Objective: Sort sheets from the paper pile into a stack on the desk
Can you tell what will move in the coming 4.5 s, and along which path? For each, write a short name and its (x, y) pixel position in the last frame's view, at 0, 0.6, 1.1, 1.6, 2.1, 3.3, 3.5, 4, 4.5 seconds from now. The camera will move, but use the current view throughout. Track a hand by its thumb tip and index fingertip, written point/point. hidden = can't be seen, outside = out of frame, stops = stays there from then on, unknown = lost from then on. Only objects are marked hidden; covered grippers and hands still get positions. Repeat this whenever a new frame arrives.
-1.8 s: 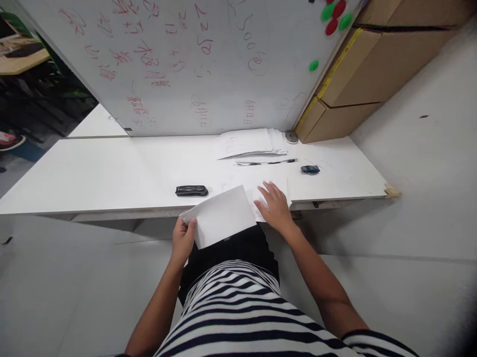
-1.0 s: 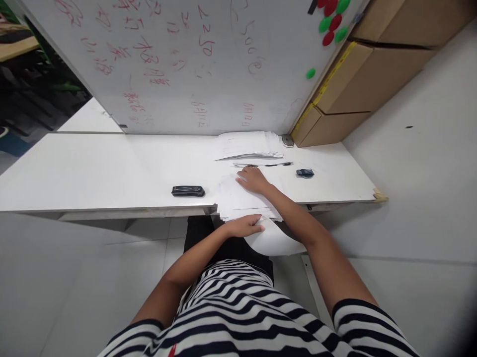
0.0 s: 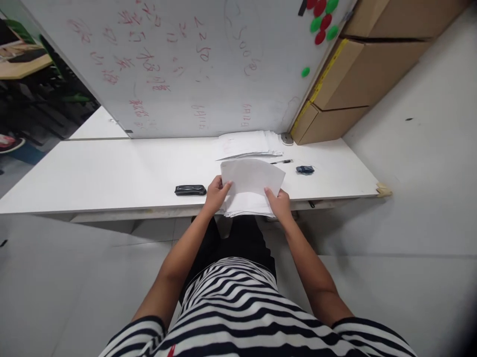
plain white sheets: (252, 180) (246, 193) (224, 202) (221, 206) (222, 205) (241, 193) (241, 193) (241, 193) hidden
white sheets with red stamp: hidden hidden hidden hidden hidden hidden hidden (231, 145) (221, 198)
left hand: (231, 180)/(229, 178) (198, 194)/(197, 185) (199, 198)/(200, 191) (214, 182)/(207, 174) (191, 182)/(193, 190) (188, 181)/(187, 191) (188, 181)/(188, 191) (187, 182)/(188, 190) (185, 201)/(214, 191)
right hand: (267, 185)/(266, 185) (261, 201)/(261, 205) (237, 211)/(237, 210) (234, 217)/(233, 217) (235, 215)/(234, 216) (265, 186)/(277, 170) (234, 162)/(232, 151) (233, 157)/(233, 155) (226, 218)/(217, 206)

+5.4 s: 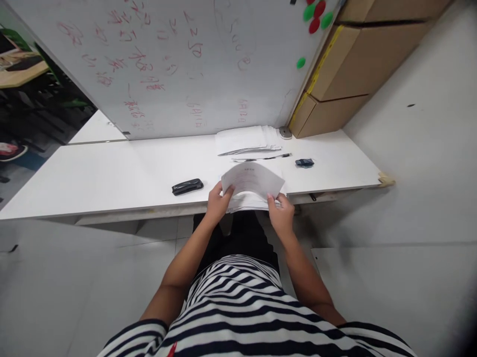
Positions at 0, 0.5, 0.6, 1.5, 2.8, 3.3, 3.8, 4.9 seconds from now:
white sheets with red stamp: (252, 180) (246, 184) (246, 187) (227, 201) (225, 204) (224, 204) (226, 201) (250, 189)
left hand: (233, 186)/(232, 182) (229, 192)/(228, 189) (229, 193)/(228, 191) (196, 195)/(193, 189) (213, 178)/(208, 172) (211, 175)/(207, 173) (197, 194)/(194, 187) (199, 189)/(189, 185)
right hand: (269, 196)/(268, 198) (264, 201)/(263, 206) (263, 203)/(262, 209) (243, 212)/(241, 215) (240, 214)/(238, 218) (238, 214)/(236, 217) (250, 206)/(252, 214) (280, 193)/(294, 182)

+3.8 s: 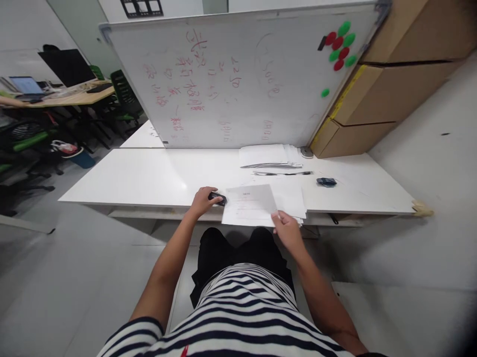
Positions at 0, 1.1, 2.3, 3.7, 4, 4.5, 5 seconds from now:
black stapler: (215, 197) (215, 191) (215, 190) (213, 191) (207, 188) stops
white sheets with red stamp: (250, 205) (271, 199) (271, 199) (271, 199) (271, 199) hidden hidden
white printed form sheets: hidden hidden (262, 152) (258, 133) (275, 140) (258, 191) (264, 200)
left hand: (221, 197)/(218, 191) (223, 193)/(214, 188) (221, 192)/(213, 188) (218, 192)/(212, 188) (222, 189)/(208, 180) (243, 203)/(244, 190) (241, 205)/(251, 196)
right hand: (273, 213)/(274, 221) (302, 207)/(317, 196) (264, 162)/(263, 162) (268, 142)/(267, 145) (275, 166)/(275, 164) (255, 222)/(247, 215) (282, 203)/(276, 196)

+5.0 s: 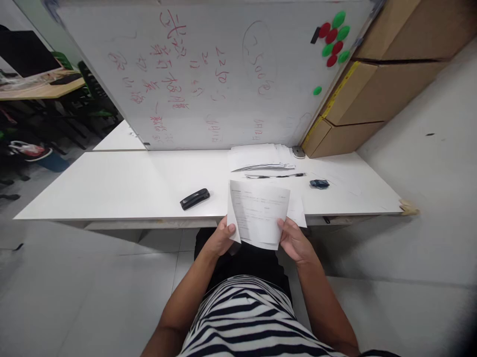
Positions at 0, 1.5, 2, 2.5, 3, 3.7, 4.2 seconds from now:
black stapler: (195, 199) (195, 199) (199, 196) (206, 203) (209, 203) stops
white printed form sheets: (258, 213) (267, 198) (268, 201) (249, 211) (253, 214) stops
left hand: (233, 223)/(243, 209) (249, 198)/(249, 198) (208, 195)/(200, 184) (211, 207)/(208, 204) (213, 208)/(210, 205) (215, 210)/(212, 205) (217, 212)/(213, 206)
right hand: (278, 217)/(271, 206) (283, 207)/(280, 204) (285, 212)/(284, 209) (268, 221)/(264, 219) (273, 222)/(270, 217) (273, 226)/(269, 220) (270, 224)/(265, 220)

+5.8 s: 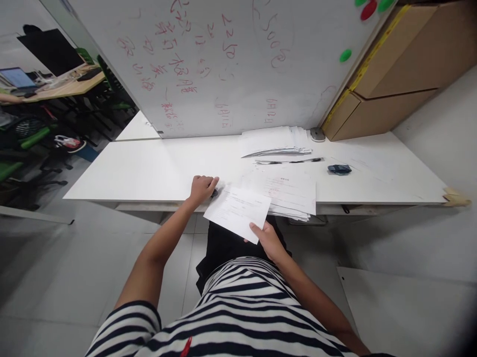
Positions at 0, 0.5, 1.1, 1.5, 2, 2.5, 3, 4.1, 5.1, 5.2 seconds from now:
black stapler: (211, 191) (211, 190) (205, 190) (206, 189) (204, 185) stops
white printed form sheets: (238, 211) (238, 211) (239, 208) (247, 209) (283, 194) (293, 182) (275, 190) (275, 190) hidden hidden
white sheets with faint print: hidden hidden hidden hidden hidden hidden hidden (265, 138) (241, 187) (246, 192)
left hand: (217, 178)/(212, 191) (222, 174)/(221, 181) (221, 172)/(222, 173) (199, 178)/(203, 187) (192, 178)/(198, 180) (194, 176)/(197, 181) (194, 176)/(196, 181) (192, 179)/(196, 182) (228, 174)/(232, 172) (239, 179)/(244, 176)
right hand: (250, 222)/(247, 220) (249, 220)/(245, 219) (246, 223)/(245, 217) (260, 216)/(259, 214) (297, 208)/(296, 208) (308, 193)/(308, 191) (299, 188)/(322, 171) (273, 151)/(271, 150) (261, 211)/(258, 199) (272, 215)/(273, 196)

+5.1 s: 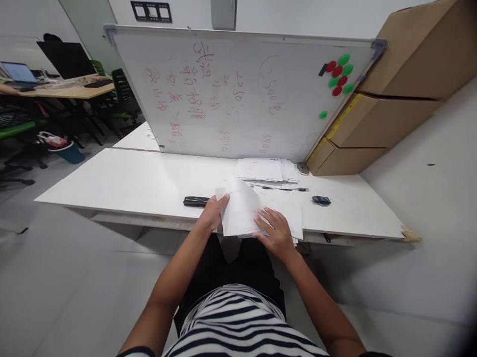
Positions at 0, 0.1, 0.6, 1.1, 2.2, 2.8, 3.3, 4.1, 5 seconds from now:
black stapler: (197, 201) (197, 201) (197, 201) (197, 201) (197, 201) (197, 201) (203, 204) stops
white sheets with faint print: (239, 207) (244, 213) (277, 232) (280, 230) (295, 210) (268, 208) (238, 212) (233, 220) (234, 220)
left hand: (229, 194)/(232, 193) (240, 200)/(243, 197) (269, 208)/(259, 208) (263, 202)/(260, 204) (268, 194)/(271, 184) (245, 203)/(246, 195) (207, 206)/(207, 200) (210, 201)/(210, 201) (213, 212)/(211, 200)
right hand: (256, 232)/(253, 221) (266, 237)/(267, 219) (297, 241)/(297, 230) (305, 239)/(300, 235) (321, 227)/(321, 224) (285, 217)/(284, 221) (254, 217)/(254, 222) (246, 225)/(247, 221) (251, 226)/(248, 222)

